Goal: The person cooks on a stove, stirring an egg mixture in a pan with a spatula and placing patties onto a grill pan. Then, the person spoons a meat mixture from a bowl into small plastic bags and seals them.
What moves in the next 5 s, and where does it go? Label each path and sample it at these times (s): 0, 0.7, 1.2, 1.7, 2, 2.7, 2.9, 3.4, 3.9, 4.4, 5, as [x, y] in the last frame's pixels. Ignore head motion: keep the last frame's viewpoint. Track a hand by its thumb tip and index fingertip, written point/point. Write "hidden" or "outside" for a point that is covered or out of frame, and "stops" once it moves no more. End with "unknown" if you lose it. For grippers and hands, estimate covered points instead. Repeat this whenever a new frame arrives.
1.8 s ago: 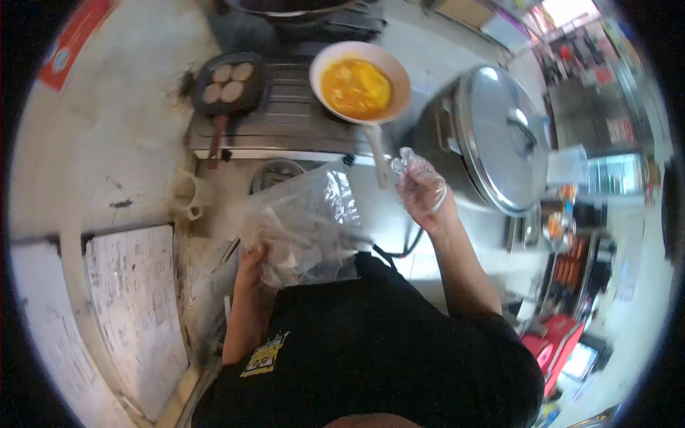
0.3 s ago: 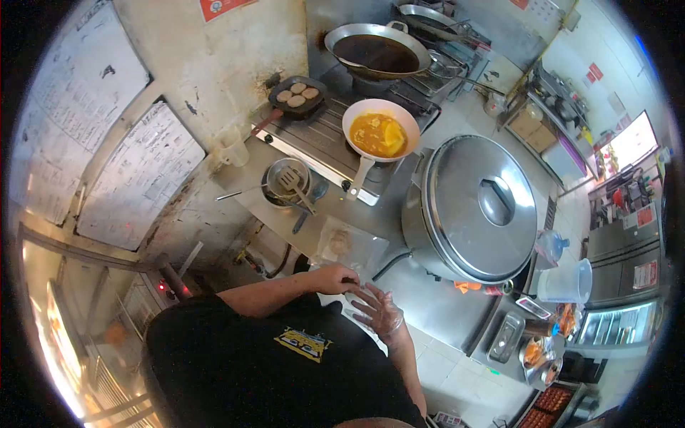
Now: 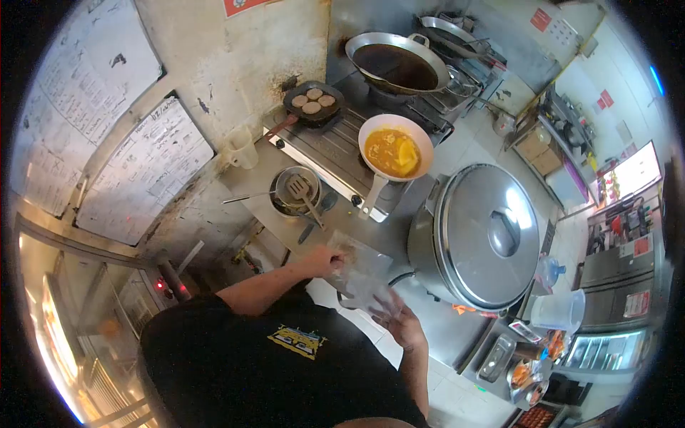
left hand: [339, 265]/[342, 262] [278, 131]/[265, 128] [275, 141]/[267, 142] [271, 138]/[264, 138] [277, 132]/[269, 140] [288, 127]/[278, 118] [382, 189]/[376, 175] unknown
right hand: [396, 305]/[383, 291] [378, 274]/[389, 272] [388, 300]/[398, 302] [387, 325]/[392, 326] [382, 333]/[386, 334] [372, 365]/[368, 365] [366, 377]/[363, 377] [398, 410]/[393, 409] outside outside [548, 416]/[548, 412]

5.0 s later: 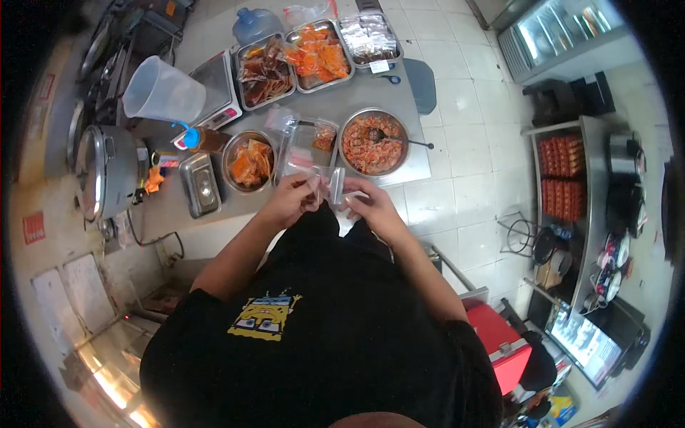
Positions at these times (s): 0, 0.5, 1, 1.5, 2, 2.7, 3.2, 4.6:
small clear zip bag: [325, 187] [291, 193] [257, 219] [245, 214] [284, 200] [317, 190] [323, 189] [331, 174]
left hand: [313, 176]/[324, 184] [274, 200]/[275, 195] [249, 223]/[253, 222] [245, 230]/[246, 224] [282, 189]/[289, 194] [313, 187]/[310, 181] [317, 178]/[320, 174] [324, 167]/[334, 166]
right hand: [349, 201]/[347, 187] [293, 200]/[297, 200] [259, 218]/[266, 216] [247, 218]/[247, 216] [275, 202]/[281, 203] [322, 203]/[328, 200] [336, 196]/[336, 189] [350, 184]/[349, 168]

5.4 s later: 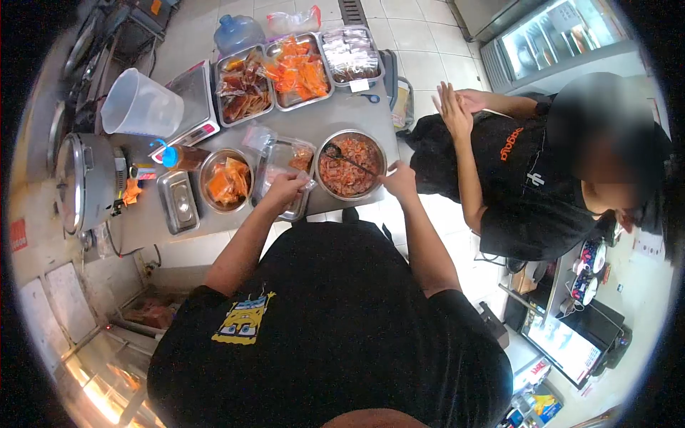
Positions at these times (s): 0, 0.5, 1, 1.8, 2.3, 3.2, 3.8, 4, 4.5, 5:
long-handled dark spoon: [355, 164] [358, 153] [357, 151] [370, 154] [379, 152] [375, 156] [387, 157] [390, 158] [392, 164] [390, 158]
small clear zip bag: [305, 182] [305, 182] [314, 184] [312, 180] [306, 174] [313, 170] [323, 162] [334, 161] [344, 163] [357, 156]
left hand: [308, 175]/[309, 181] [306, 175]/[308, 180] [313, 178]/[316, 180] [313, 178]/[314, 180] [310, 177]/[307, 171] [318, 173]/[315, 168] [323, 162]/[325, 159] [330, 155]/[334, 155] [343, 157]/[349, 157] [346, 152]/[355, 151]
right hand: [379, 177]/[393, 169] [377, 158]/[379, 157] [370, 158]/[367, 153] [386, 147]/[384, 148] [401, 148]/[399, 149] [384, 151]/[384, 151] [407, 156]/[405, 156] [411, 156]/[408, 156] stops

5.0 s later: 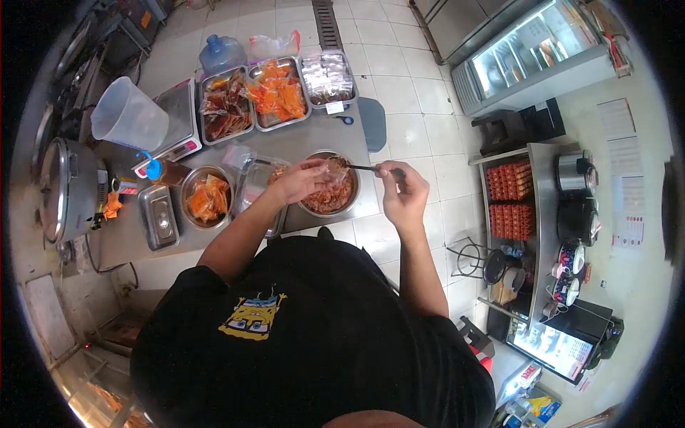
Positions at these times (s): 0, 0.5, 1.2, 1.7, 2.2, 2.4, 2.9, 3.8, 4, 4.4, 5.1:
long-handled dark spoon: [364, 168] [367, 165] [365, 172] [356, 173] [355, 168] [371, 162] [363, 176] [353, 185] stops
small clear zip bag: [333, 171] [336, 154] [333, 155] [321, 154] [313, 148] [309, 149] [295, 164] [303, 213] [301, 218] [304, 202] [293, 220]
left hand: [323, 168]/[331, 167] [321, 154]/[332, 146] [321, 157]/[330, 143] [312, 156]/[317, 136] [308, 153]/[307, 132] [308, 157]/[308, 136] [290, 168]/[291, 152] [291, 222]/[297, 203] [288, 224]/[292, 209] [291, 206]/[289, 197] [281, 214]/[284, 208]
right hand: [384, 169]/[384, 167] [397, 183]/[394, 181] [396, 197]/[394, 199] [390, 202]/[388, 206] [392, 198]/[390, 200] [409, 180]/[410, 178] [384, 177]/[385, 176] [316, 217]/[315, 215] [312, 219]/[313, 220] [315, 208]/[322, 208] [301, 220]/[306, 215]

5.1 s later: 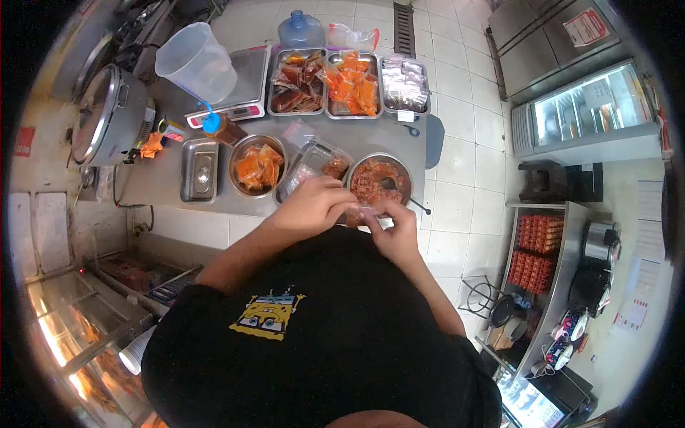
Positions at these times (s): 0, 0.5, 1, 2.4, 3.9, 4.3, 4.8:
small clear zip bag: [361, 215] [354, 214] [308, 196] [309, 199] [333, 171] stops
small clear zip bag: hidden hidden hidden hidden [265, 191] [196, 218] [178, 259]
left hand: [350, 206]/[353, 201] [338, 210]/[339, 204] [263, 211]/[268, 205] [249, 238]/[248, 215] [214, 179]/[215, 170] [193, 230]/[192, 218] [170, 266]/[175, 263]
right hand: [363, 217]/[369, 213] [355, 215]/[360, 211] [303, 201]/[304, 198] [288, 205]/[294, 203] [260, 189]/[262, 189] [199, 219]/[203, 219] [182, 259]/[186, 255]

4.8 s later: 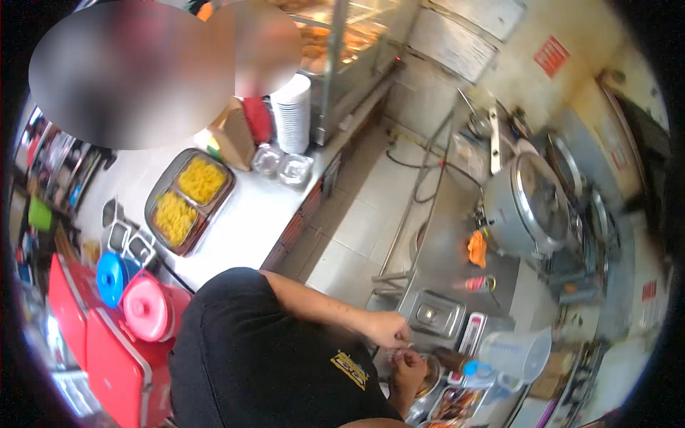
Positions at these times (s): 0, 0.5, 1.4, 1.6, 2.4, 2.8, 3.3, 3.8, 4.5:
small clear zip bag: [401, 351] [393, 338] [380, 415] [374, 420] [391, 412] [385, 399] [381, 404] [391, 412] outside
left hand: [403, 348]/[400, 348] [379, 339]/[376, 330] [388, 407]/[385, 409] [384, 415]/[384, 416] [397, 405]/[403, 401] [393, 392]/[389, 393] [399, 405]/[388, 406] [404, 406]/[395, 406] outside
right hand: [397, 351]/[397, 353] [388, 340]/[390, 345] [384, 419]/[384, 419] [373, 424]/[372, 422] [397, 410]/[399, 411] [384, 404]/[389, 400] [380, 413]/[378, 411] [391, 426]/[392, 424] outside

